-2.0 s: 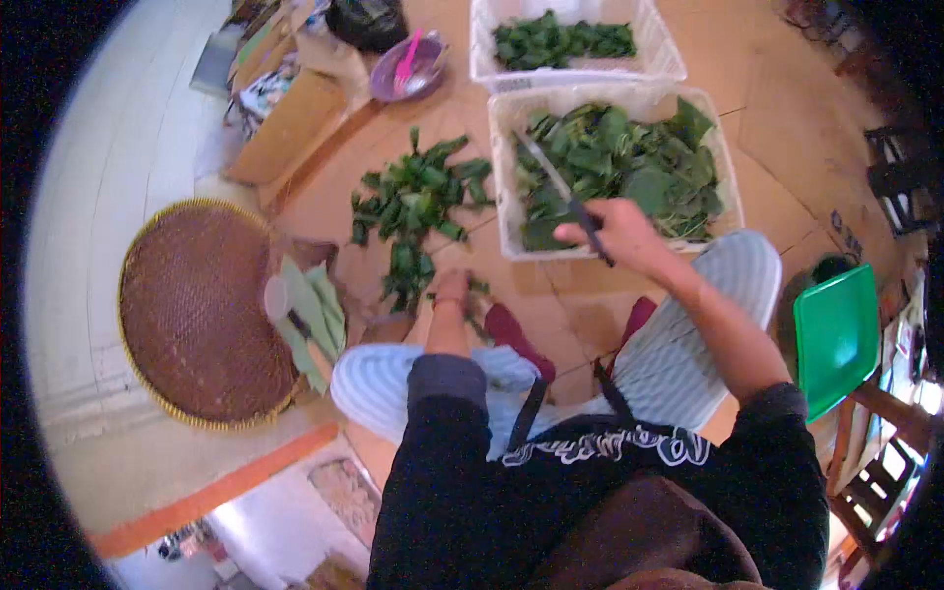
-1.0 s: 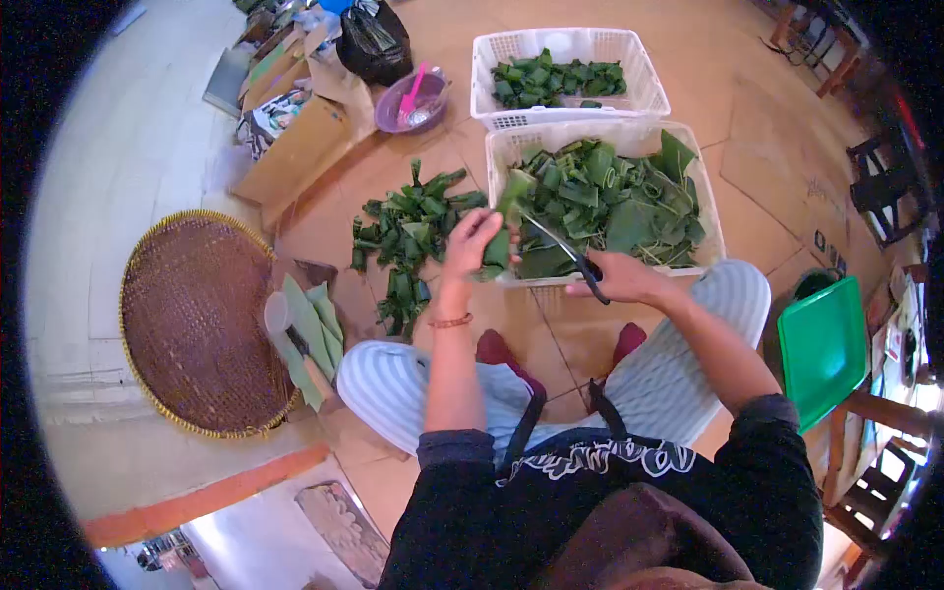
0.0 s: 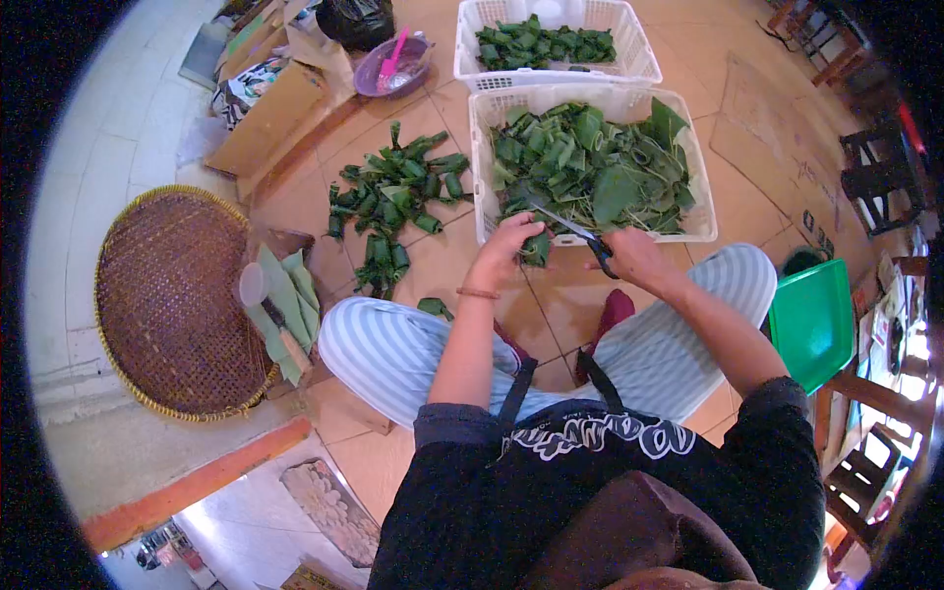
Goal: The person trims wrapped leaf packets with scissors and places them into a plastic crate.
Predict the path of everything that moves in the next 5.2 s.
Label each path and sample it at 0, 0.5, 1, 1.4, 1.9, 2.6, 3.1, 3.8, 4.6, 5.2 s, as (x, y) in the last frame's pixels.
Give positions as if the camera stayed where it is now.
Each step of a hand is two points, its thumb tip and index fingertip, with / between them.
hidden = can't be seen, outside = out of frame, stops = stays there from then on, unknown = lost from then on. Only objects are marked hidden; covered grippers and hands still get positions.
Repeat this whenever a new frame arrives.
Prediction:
black-handled scissors: (575, 229) (570, 234) (575, 217) (581, 218) (605, 174) (571, 203) (546, 200) (555, 216) (578, 248) (571, 247)
wrapped leaf packet: (535, 248) (483, 190) (528, 201) (522, 198) hidden hidden hidden hidden hidden hidden
wrapped leaf packet: (434, 307) (434, 307) (434, 307) (434, 307) (434, 307) (379, 270) (322, 230) (511, 220) (535, 258) (522, 199)
left hand: (544, 226)/(545, 225) (504, 188)/(475, 176) (546, 200)/(523, 184) (539, 198)/(515, 187) (457, 59)/(447, 39) (440, 307)/(439, 303) (340, 220)/(334, 215) (523, 195)/(522, 193) (550, 241)/(549, 236) (539, 212)/(520, 187)
right hand: (587, 267)/(614, 256) (572, 268)/(590, 275) (571, 245)/(590, 260) (574, 243)/(602, 257) (590, 201)/(611, 221) (571, 235)/(598, 238) (548, 236)/(579, 228) (555, 259)/(583, 241) (575, 285)/(607, 286) (556, 278)/(564, 272)

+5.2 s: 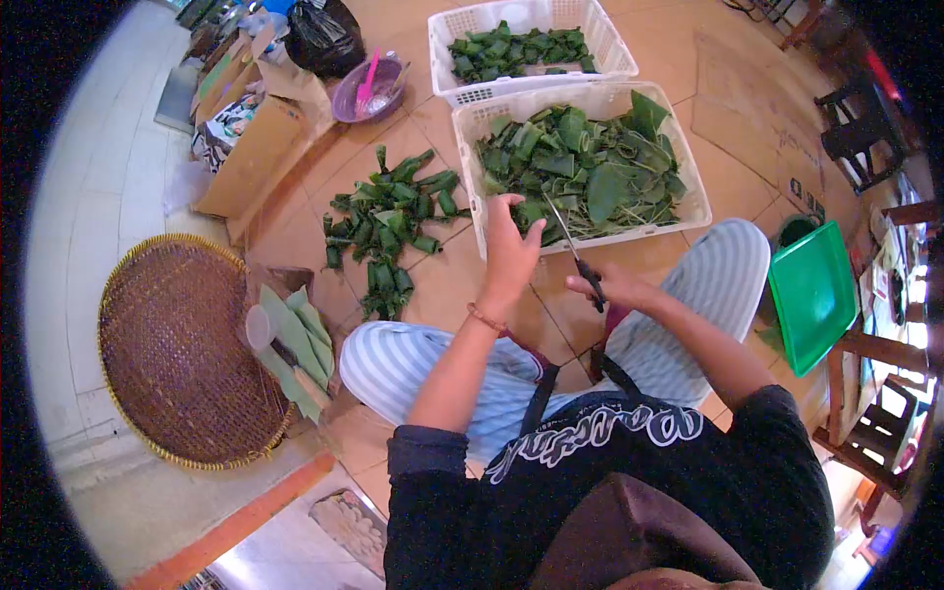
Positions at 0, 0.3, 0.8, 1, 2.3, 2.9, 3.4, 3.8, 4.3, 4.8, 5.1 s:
black-handled scissors: (575, 254) (576, 245) (586, 236) (593, 232) (514, 267) (575, 245) (604, 244) (601, 266) (609, 283) (609, 296) (613, 277)
wrapped leaf packet: (527, 215) (535, 219) (517, 197) (440, 54) hidden hidden hidden hidden hidden hidden hidden
wrapped leaf packet: hidden hidden hidden hidden (396, 200) (515, 209) (543, 246) (560, 281) (557, 294) (558, 300) (557, 281)
left hand: (541, 223)/(519, 201) (548, 227)/(527, 206) (541, 207)/(518, 186) (471, 60)/(442, 49) (425, 225)/(391, 188) (532, 226)/(509, 197) (540, 215)/(548, 215) (573, 260)/(576, 259) (578, 272)/(581, 276) (579, 281)/(580, 287) (570, 249)/(565, 262)
right hand: (566, 286)/(571, 278) (568, 275)/(572, 262) (576, 260)/(581, 261) (582, 254)/(596, 268) (519, 309)/(531, 307) (571, 280)/(575, 284) (599, 289)/(620, 279) (604, 315)/(629, 285) (615, 320)/(636, 309) (618, 331)/(639, 321) (618, 316)/(634, 308)

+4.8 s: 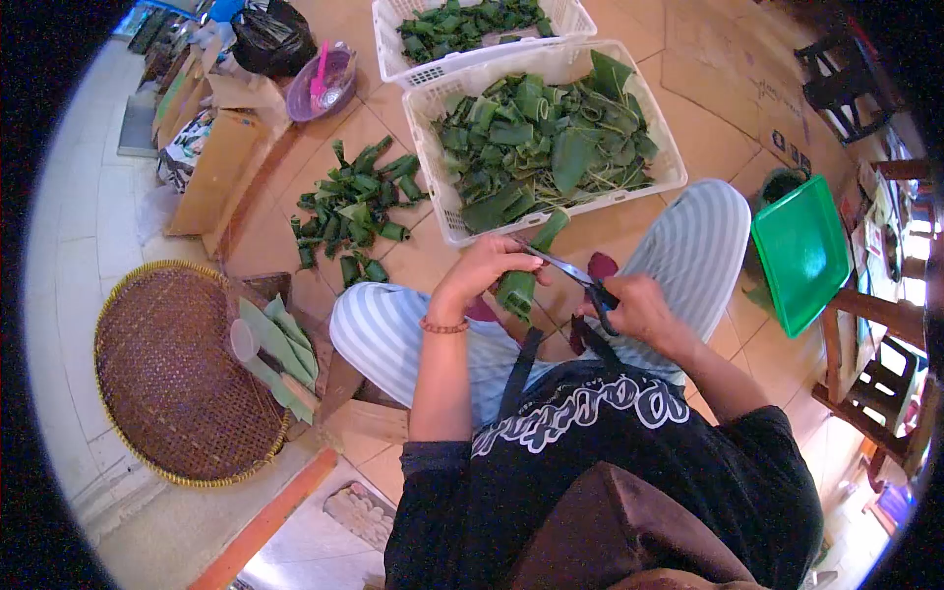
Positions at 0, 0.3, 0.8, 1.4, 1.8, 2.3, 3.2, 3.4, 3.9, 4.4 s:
black-handled scissors: (575, 273) (578, 253) (586, 241) (558, 237) (552, 224) (521, 201) (573, 233) (561, 241) (548, 215) (549, 222)
wrapped leaf packet: (518, 285) (516, 264) hidden hidden hidden hidden hidden hidden hidden hidden
wrapped leaf packet: hidden hidden hidden (349, 272) (374, 272) (413, 218) (492, 210) (465, 185) (502, 207) (499, 194)
left hand: (538, 263)/(541, 269) (526, 230)/(524, 243) (294, 99)/(311, 94) (377, 271)/(361, 266) (374, 262)/(364, 258) (409, 175)/(421, 168) (495, 198)/(492, 184) (486, 188)/(463, 165) (517, 212)/(505, 184) (507, 202)/(490, 176)
right hand: (587, 309)/(610, 297) (586, 293)/(605, 283) (578, 274)/(589, 273) (553, 271)/(573, 279) (555, 261)/(575, 264) (523, 253)/(548, 232) (564, 273)/(586, 276) (556, 279)/(570, 286) (537, 255)/(537, 243) (543, 252)/(574, 269)

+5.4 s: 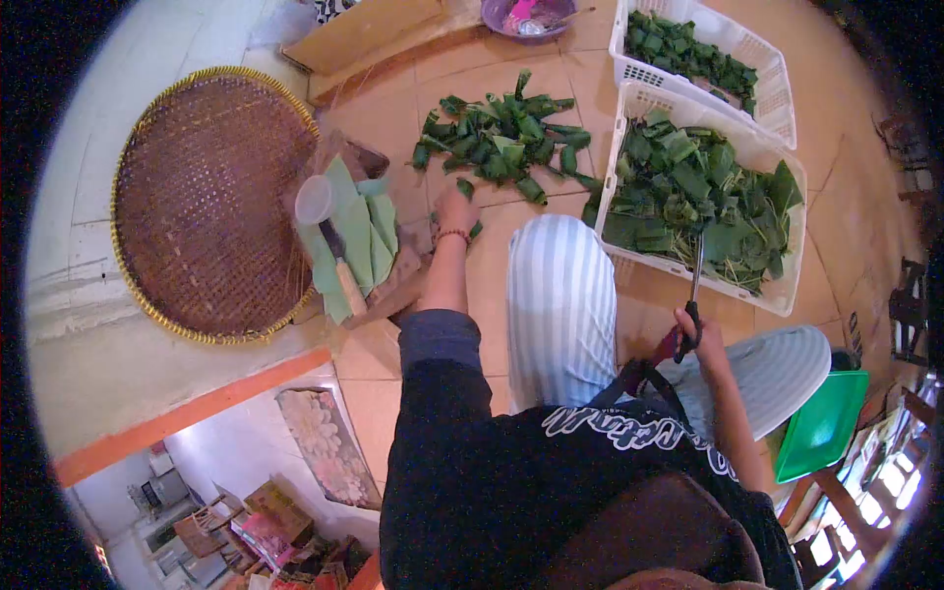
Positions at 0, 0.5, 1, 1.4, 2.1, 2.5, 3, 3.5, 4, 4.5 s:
black-handled scissors: (695, 292) (682, 290) (692, 299) (687, 265) (736, 260) (748, 290) (732, 283) (733, 290) (738, 301) (750, 294)
wrapped leaf packet: hidden (471, 189) (482, 179) (470, 179) (704, 262) (731, 304) (711, 296) (710, 307) (708, 306) (713, 287)
left hand: (478, 201)/(457, 186) (513, 225)/(497, 220) (476, 190)/(474, 175) (485, 176)/(469, 166) (723, 246)/(719, 218) (744, 289)/(746, 267) (727, 277)/(724, 270) (726, 291)/(723, 285) (721, 289)/(717, 286) (720, 273)/(722, 261)
right hand: (679, 315)/(682, 326) (669, 318)/(672, 334) (677, 321)/(677, 338) (670, 295)/(683, 308) (720, 317)/(750, 297) (735, 342)/(766, 314) (729, 328)/(752, 321) (731, 333)/(756, 320) (734, 339)/(753, 328) (738, 332)/(753, 325)

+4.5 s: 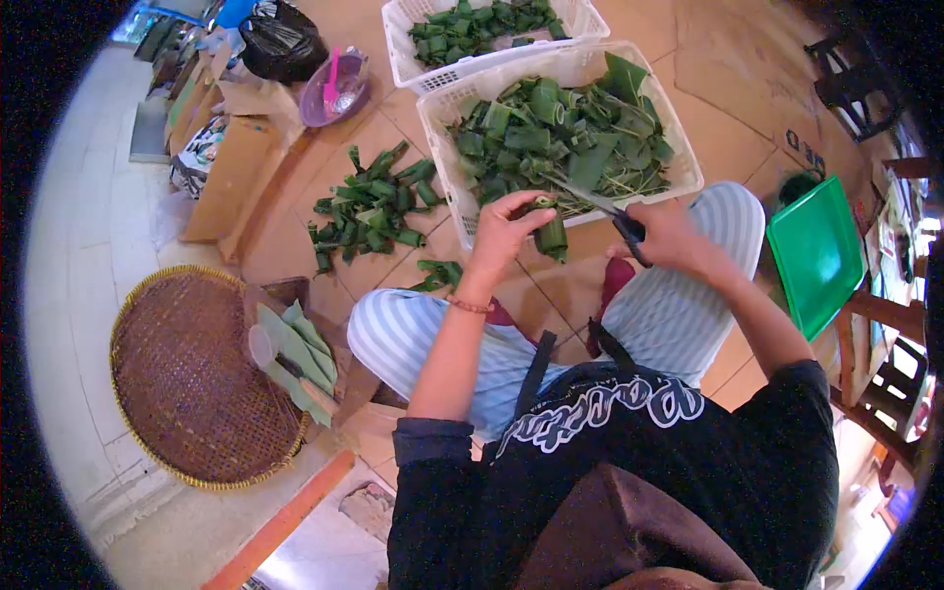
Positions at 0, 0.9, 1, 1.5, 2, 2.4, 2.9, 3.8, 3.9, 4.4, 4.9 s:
black-handled scissors: (605, 206) (582, 216) (580, 216) (580, 214) (598, 203) (605, 192) (589, 208) (588, 217) (587, 217) (538, 206) (585, 223)
wrapped leaf packet: (550, 232) (514, 194) (514, 194) (523, 197) (532, 202) (503, 135) hidden hidden hidden hidden hidden
wrapped leaf packet: hidden hidden hidden hidden hidden hidden hidden (428, 329) (422, 326) (314, 264) (519, 253)
left hand: (552, 214)/(550, 200) (530, 195)/(507, 177) (532, 196)/(507, 178) (540, 198)/(516, 180) (542, 195)/(521, 180) (494, 115)/(490, 123) (422, 242)/(418, 240) (440, 290)/(441, 294) (439, 293)/(435, 296) (281, 246)/(316, 227) (537, 213)/(544, 218)
right hand: (611, 251)/(634, 231) (574, 257)/(600, 265) (572, 256)/(597, 263) (570, 247)/(588, 260) (585, 237)/(603, 244) (594, 224)/(609, 236) (580, 234)/(599, 249) (587, 248)/(606, 252) (583, 249)/(603, 254) (542, 249)/(568, 245) (598, 279)/(624, 245)

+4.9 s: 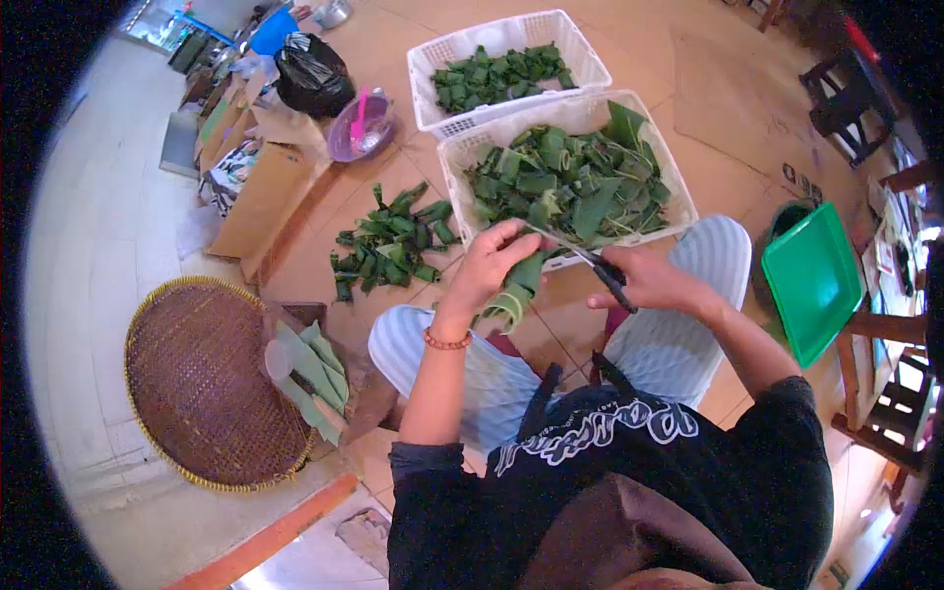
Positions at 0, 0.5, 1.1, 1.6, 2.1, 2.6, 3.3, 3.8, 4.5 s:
black-handled scissors: (581, 254) (583, 278) (581, 286) (557, 259) (566, 264) (576, 262) (577, 263) (566, 276) (569, 280)
wrapped leaf packet: (522, 277) (536, 291) (485, 232) (516, 253) (520, 250) (540, 260) (446, 93) hidden hidden
left hand: (537, 242)/(544, 248) (554, 268)/(557, 272) (505, 236)/(477, 220) (527, 262)/(513, 230) (534, 256)/(514, 227) (545, 274)/(540, 235) (461, 112)/(432, 101) (435, 285)/(431, 280) (465, 303)/(461, 296)
right hand: (592, 302)/(616, 274) (593, 312)/(616, 295) (578, 320)/(592, 324) (550, 293)/(566, 299) (561, 294)/(588, 304) (566, 295)/(574, 283) (568, 290)/(587, 304) (561, 301)/(577, 312) (567, 306)/(585, 312)

